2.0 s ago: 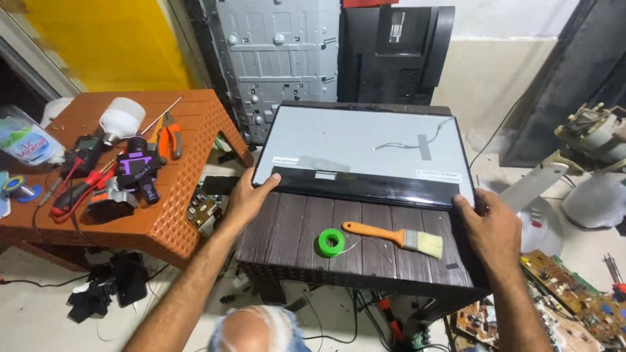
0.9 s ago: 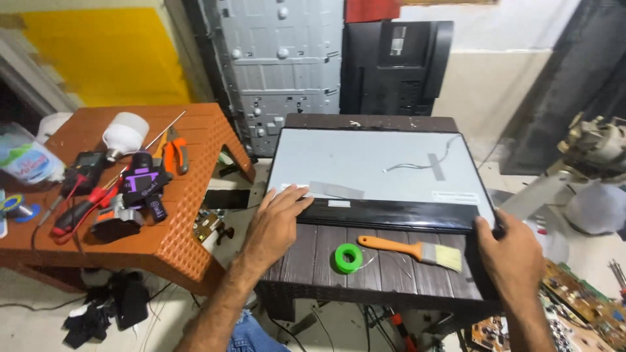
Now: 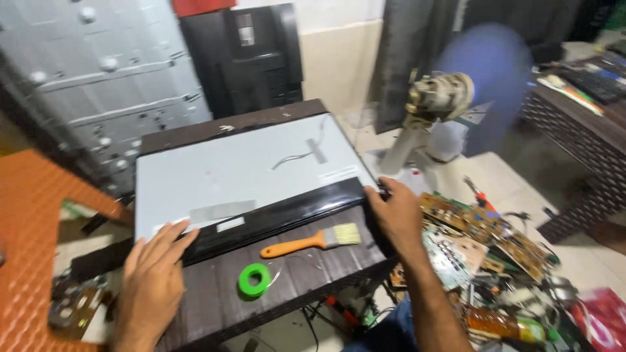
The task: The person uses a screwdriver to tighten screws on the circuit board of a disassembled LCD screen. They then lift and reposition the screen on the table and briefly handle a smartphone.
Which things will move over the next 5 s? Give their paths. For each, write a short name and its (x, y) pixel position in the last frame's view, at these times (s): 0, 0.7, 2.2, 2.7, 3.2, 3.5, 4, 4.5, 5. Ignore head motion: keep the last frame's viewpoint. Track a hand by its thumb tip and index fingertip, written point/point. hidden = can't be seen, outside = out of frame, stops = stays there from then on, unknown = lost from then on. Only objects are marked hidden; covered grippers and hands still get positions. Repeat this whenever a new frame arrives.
red-handled screwdriver: hidden (373, 231) (320, 250) stops
left hand: (174, 259)/(196, 231) (172, 261)/(195, 233) (170, 251)/(188, 226) (173, 250)/(196, 224) (221, 264)/(201, 225) (220, 268)/(200, 229) unknown
right hand: (366, 186)/(378, 176) (379, 243)/(372, 231) (402, 217)/(391, 209) (401, 255)/(388, 241) (382, 244)/(378, 235) (311, 223)/(303, 197) (320, 209)/(312, 193) (322, 201)/(319, 188) (326, 195)/(326, 187)

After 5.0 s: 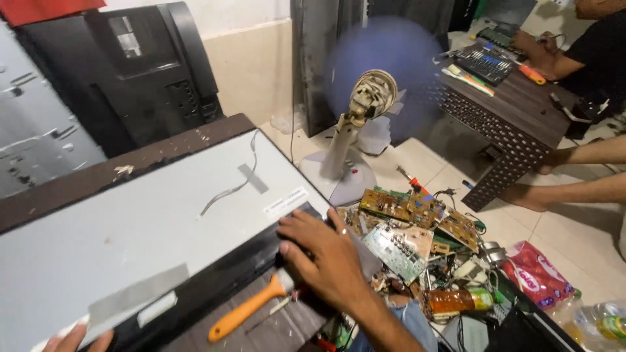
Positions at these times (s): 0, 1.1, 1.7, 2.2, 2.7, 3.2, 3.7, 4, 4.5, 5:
left hand: (84, 351)/(100, 322) outside/(100, 331) outside outside outside outside outside outside outside outside
right hand: (284, 244)/(280, 229) (295, 249)/(287, 234) (301, 247)/(295, 233) (300, 247)/(297, 231) (298, 251)/(300, 225) (297, 253)/(298, 226) (296, 251)/(296, 226) (295, 252)/(294, 225) (297, 249)/(296, 224) (299, 251)/(297, 233)

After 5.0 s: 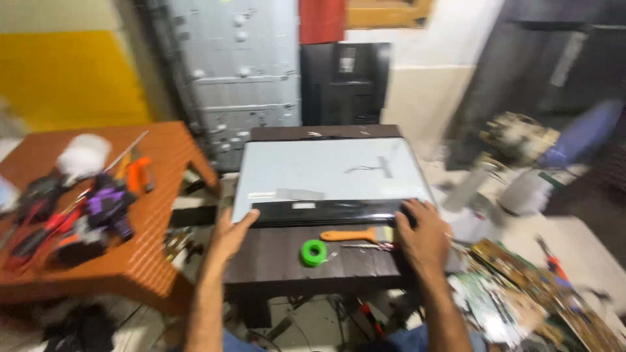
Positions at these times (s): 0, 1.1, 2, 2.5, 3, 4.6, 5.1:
black plastic monitor cover: hidden outside hidden hidden (326, 341) hidden hidden
right hand: (398, 213)/(402, 204) outside unknown

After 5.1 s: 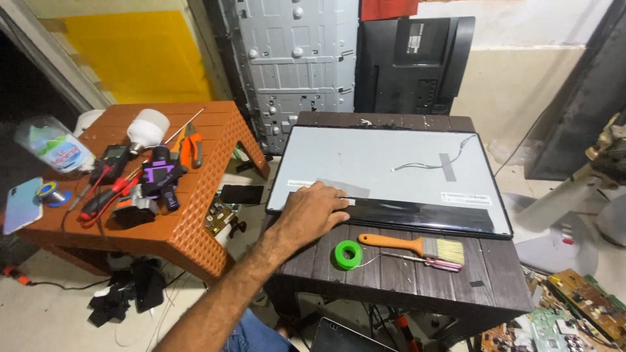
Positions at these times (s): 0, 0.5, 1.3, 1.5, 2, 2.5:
black plastic monitor cover: hidden (355, 340) (367, 342) outside outside outside
left hand: (344, 216)/(347, 207) (361, 220)/(347, 204) (452, 225)/(451, 231) (457, 234)/(461, 231) (442, 222)/(440, 220) (375, 223)/(381, 206)

